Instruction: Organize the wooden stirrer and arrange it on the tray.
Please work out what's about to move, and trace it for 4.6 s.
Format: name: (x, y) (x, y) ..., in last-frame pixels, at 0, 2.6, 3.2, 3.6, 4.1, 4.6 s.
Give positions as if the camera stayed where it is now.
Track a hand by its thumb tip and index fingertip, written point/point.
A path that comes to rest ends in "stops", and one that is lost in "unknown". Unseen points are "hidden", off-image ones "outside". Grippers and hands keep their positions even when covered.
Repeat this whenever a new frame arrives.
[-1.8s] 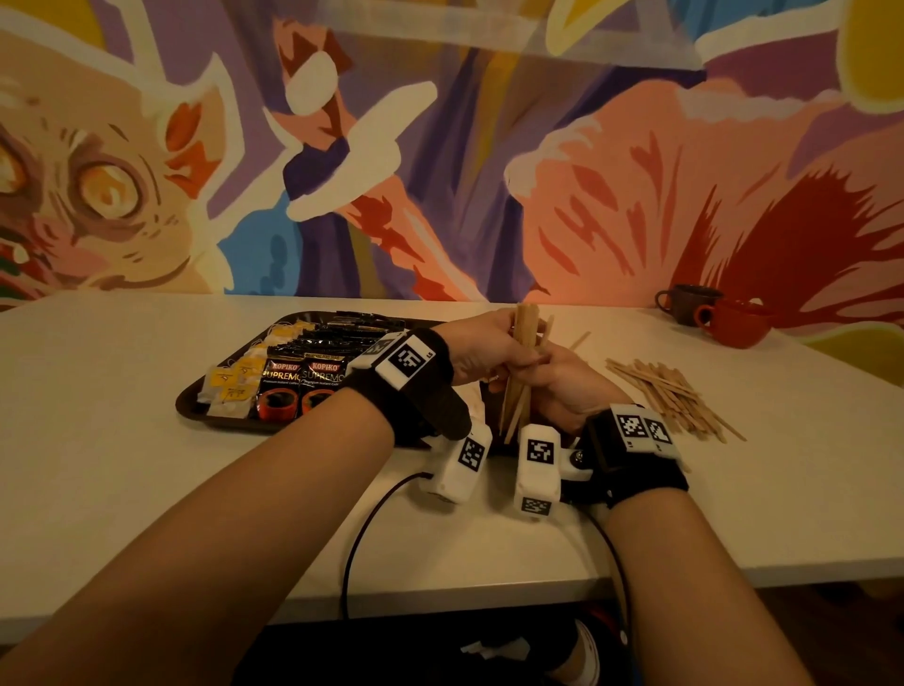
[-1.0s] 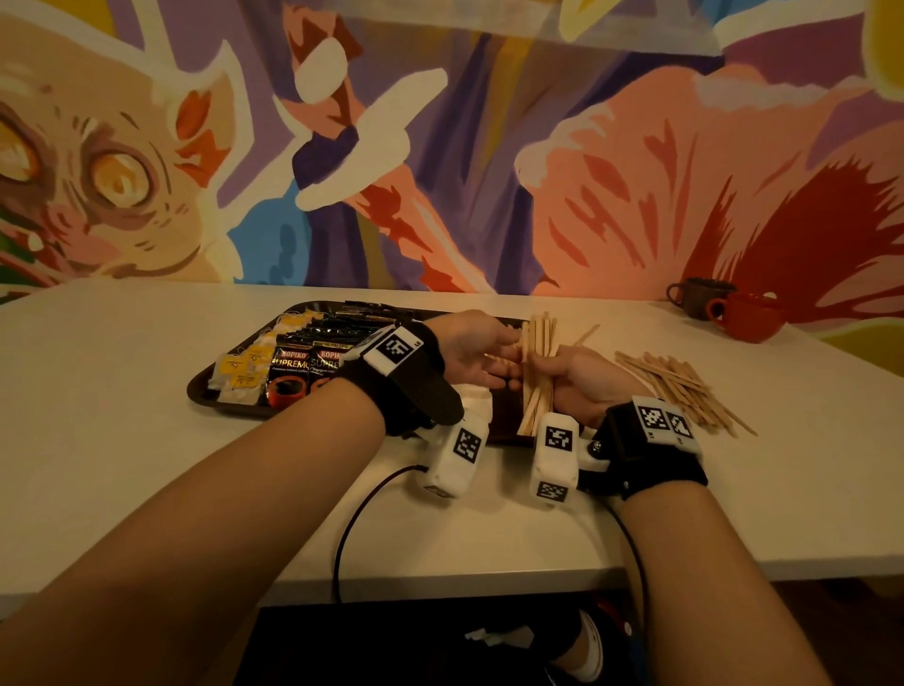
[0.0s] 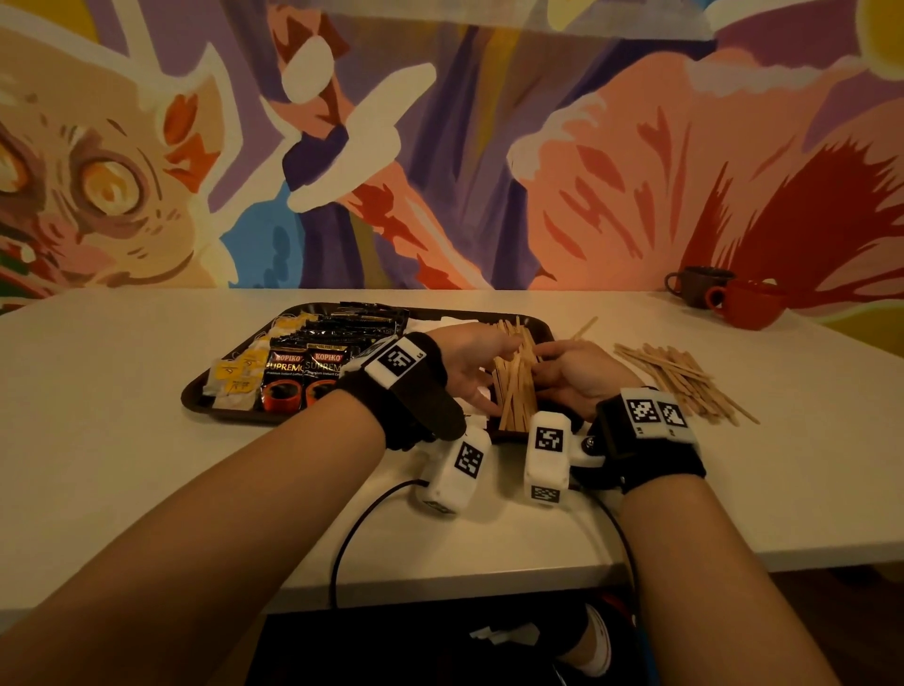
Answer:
bundle of wooden stirrers: hidden (613, 364) (624, 362) (643, 343) (640, 287) (562, 276)
left hand: (519, 346)/(519, 363) (610, 324)/(596, 341) (609, 314)/(607, 339) (602, 287)/(610, 308) (608, 269)/(640, 298) (526, 259)/(574, 303)
right hand: (533, 380)/(527, 358) (636, 389)/(629, 370) (622, 363)/(638, 364) (629, 342)/(625, 337) (632, 285)/(629, 262) (547, 285)/(540, 250)

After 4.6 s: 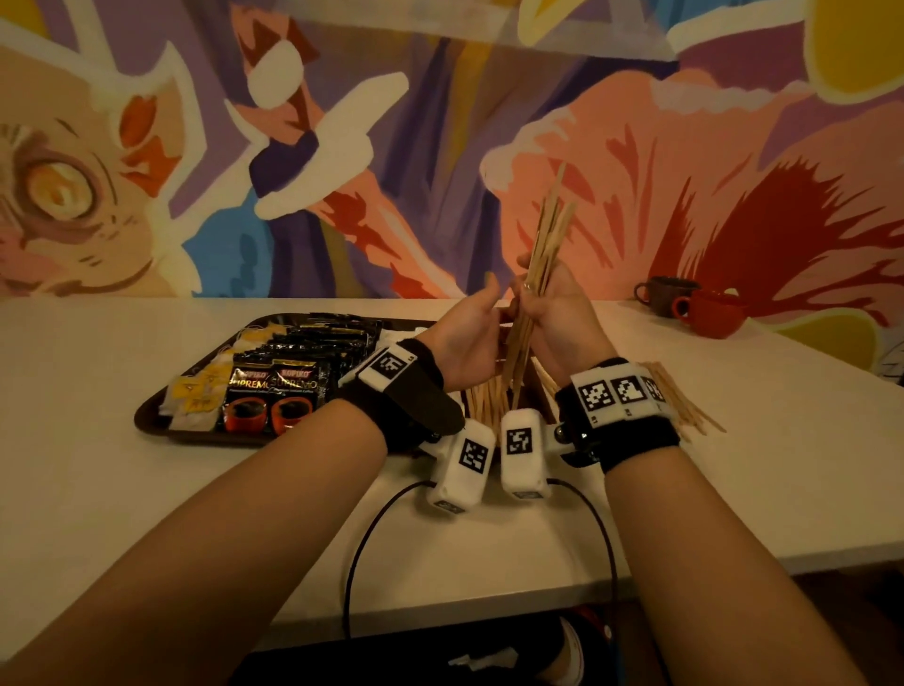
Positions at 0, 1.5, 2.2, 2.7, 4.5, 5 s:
bundle of wooden stirrers: (534, 290) (528, 357) (529, 351) (513, 388) hidden hidden
bundle of wooden stirrers: (675, 399) (675, 399) (675, 399) hidden (635, 393) (599, 393)
left hand: (498, 273)/(546, 317) (537, 323)/(540, 289) (492, 299)/(492, 323) (472, 323)/(482, 359) (578, 324)/(577, 359) (581, 321)/(572, 369)
right hand: (519, 299)/(512, 264) (516, 362)/(509, 334) (515, 347)/(507, 336) (502, 386)/(509, 385) (641, 395)/(637, 390) (603, 394)/(606, 382)

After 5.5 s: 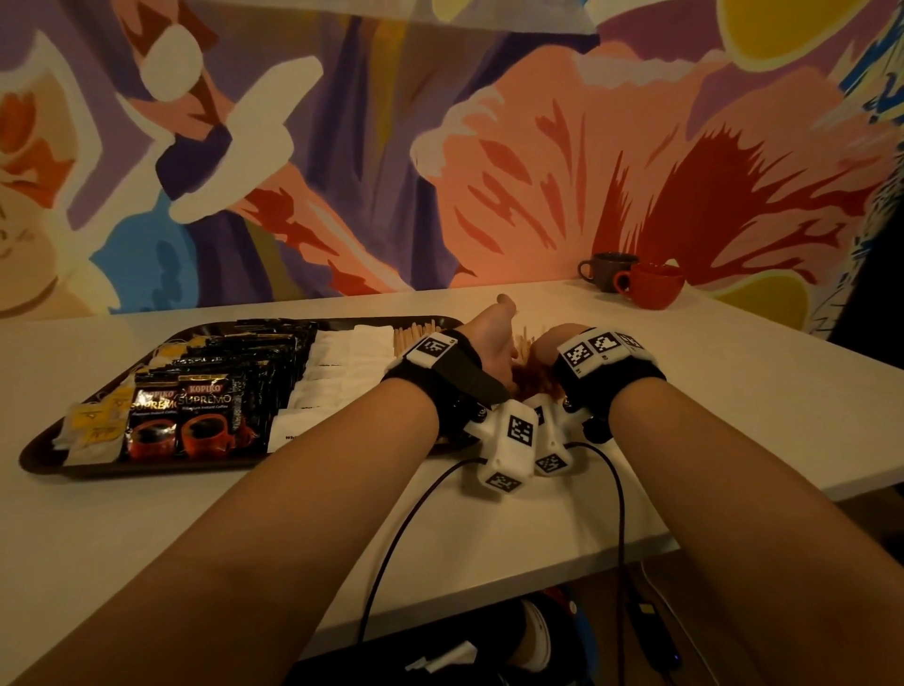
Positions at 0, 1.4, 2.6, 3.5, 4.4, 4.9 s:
bundle of wooden stirrers: (527, 362) (521, 299) (433, 328) (442, 349) (455, 341) (424, 361)
left hand: (515, 299)/(506, 358) (457, 267)/(487, 282) (460, 331)/(456, 287) (460, 330)/(469, 277) (402, 271)/(414, 259) (376, 318)/(408, 344)
right hand: (535, 384)/(536, 374) (511, 310)/(505, 294) (425, 361)/(414, 324) (427, 367)/(413, 335) (432, 333)/(431, 318) (405, 347)/(390, 352)

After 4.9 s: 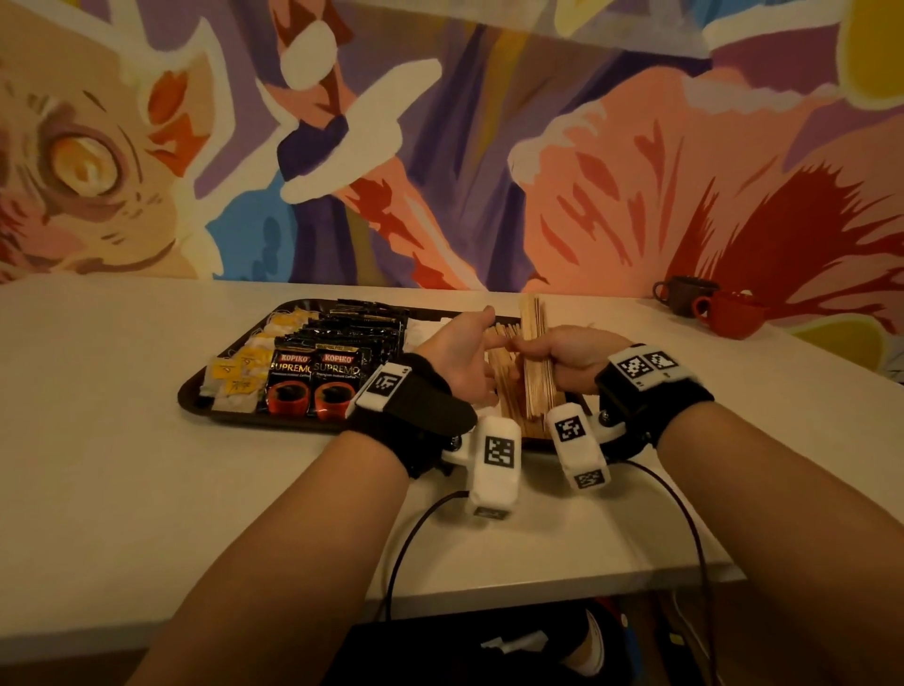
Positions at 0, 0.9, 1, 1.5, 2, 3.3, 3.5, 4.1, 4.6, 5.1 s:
bundle of wooden stirrers: (535, 359) (540, 381) (540, 382) (539, 384) (539, 386) hidden hidden hidden hidden hidden
single wooden stirrer: (584, 332) (584, 332) (584, 332) (584, 332) (584, 332) (555, 356) (548, 359) (583, 354) (565, 368) (567, 406)
left hand: (497, 313)/(515, 341) (512, 310)/(518, 349) (513, 307)/(517, 348) (512, 314)/(515, 356) (509, 314)/(515, 355) (575, 300)/(563, 343) (555, 288)/(557, 316) (500, 301)/(523, 312) (507, 320)/(525, 344) (493, 311)/(512, 346)
right hand: (512, 344)/(498, 346) (535, 399)/(536, 393) (538, 401)/(537, 394) (537, 399)/(550, 392) (551, 403)/(550, 389) (572, 351)/(570, 349) (572, 358)/(573, 355) (603, 358)/(600, 353) (556, 352)/(563, 356) (547, 374)/(550, 374)

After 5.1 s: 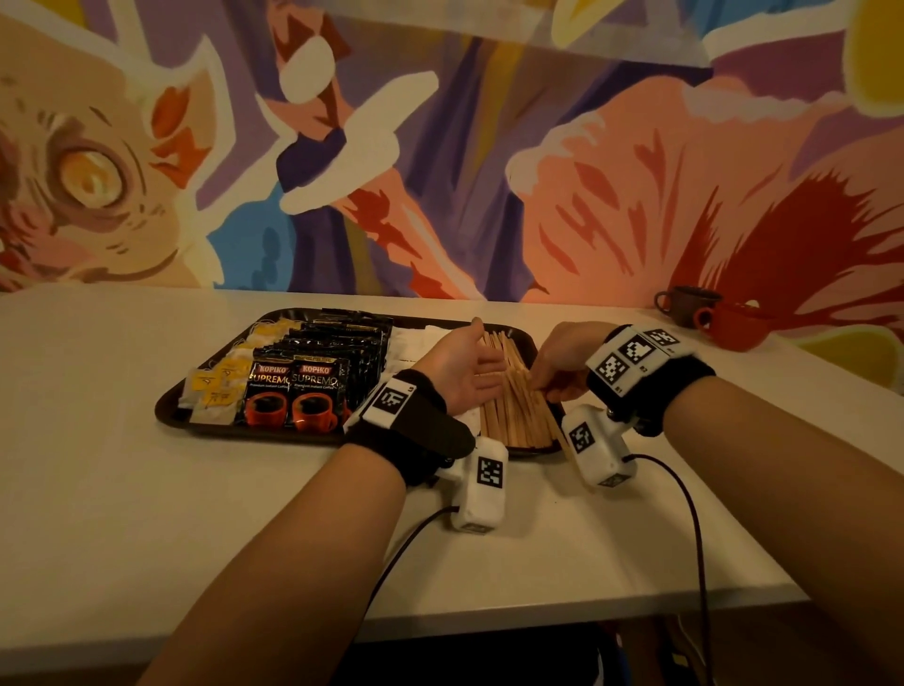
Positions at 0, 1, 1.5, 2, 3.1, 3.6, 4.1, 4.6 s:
single wooden stirrer: (555, 421) (540, 397) hidden hidden hidden hidden hidden hidden
dark brown tray with sachets: (367, 379) (367, 379) (367, 379) (377, 384) (268, 330) (190, 324) (111, 321) (182, 333)
left hand: (481, 324)/(501, 359) (490, 325)/(514, 354) (488, 318)/(508, 347) (281, 249)/(277, 224) (216, 344)/(154, 343) (110, 331)/(105, 340) (102, 331)/(94, 341) (139, 289)/(123, 278)
right hand: (535, 388)/(538, 388) (527, 390)/(531, 378) (524, 399)/(503, 383) (539, 391)/(560, 397) (399, 339)/(404, 334) (329, 318)/(334, 317) (250, 318)/(253, 314) (272, 308)/(272, 304)

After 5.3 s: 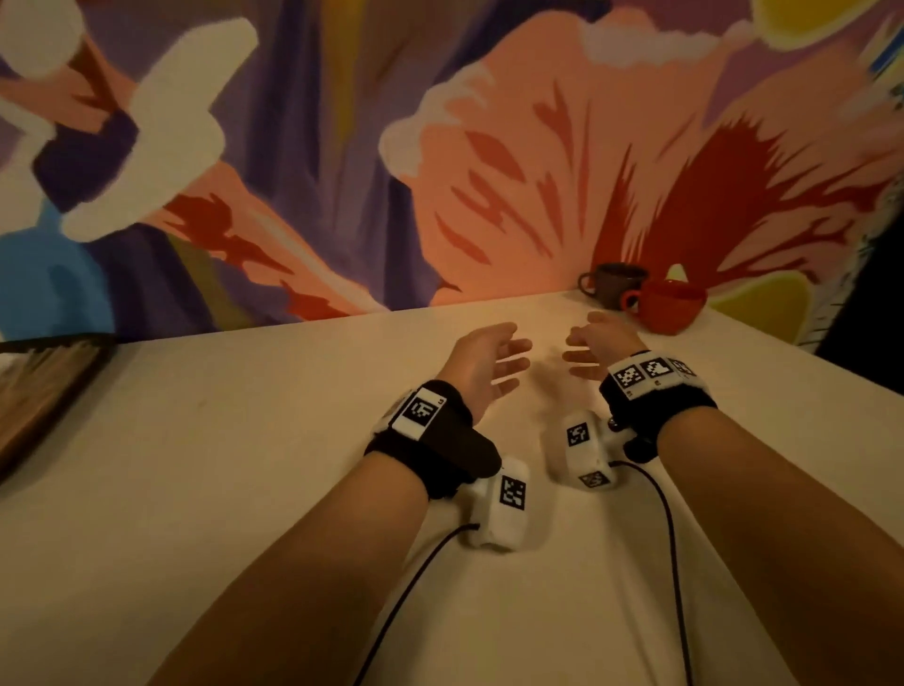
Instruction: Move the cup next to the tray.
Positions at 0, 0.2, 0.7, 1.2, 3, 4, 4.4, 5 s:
red cup: (670, 306) (670, 306) (670, 300) (581, 316) (513, 316) (92, 392) outside (16, 424)
dark brown cup: (617, 284) (617, 284) (617, 284) (617, 284) (583, 291) (275, 313) (145, 330) (131, 336)
left hand: (514, 328)/(522, 329) (537, 343)/(542, 343) (528, 346)/(535, 344) (523, 341)/(532, 339) (497, 325)/(509, 332) (52, 413)/(70, 421) outside outside/(6, 472)
right hand: (573, 333)/(578, 318) (621, 323)/(616, 315) (609, 320)/(607, 309) (564, 360)/(549, 336) (577, 290)/(572, 300) (282, 313)/(272, 336) (155, 328)/(142, 351) (145, 332)/(130, 361)

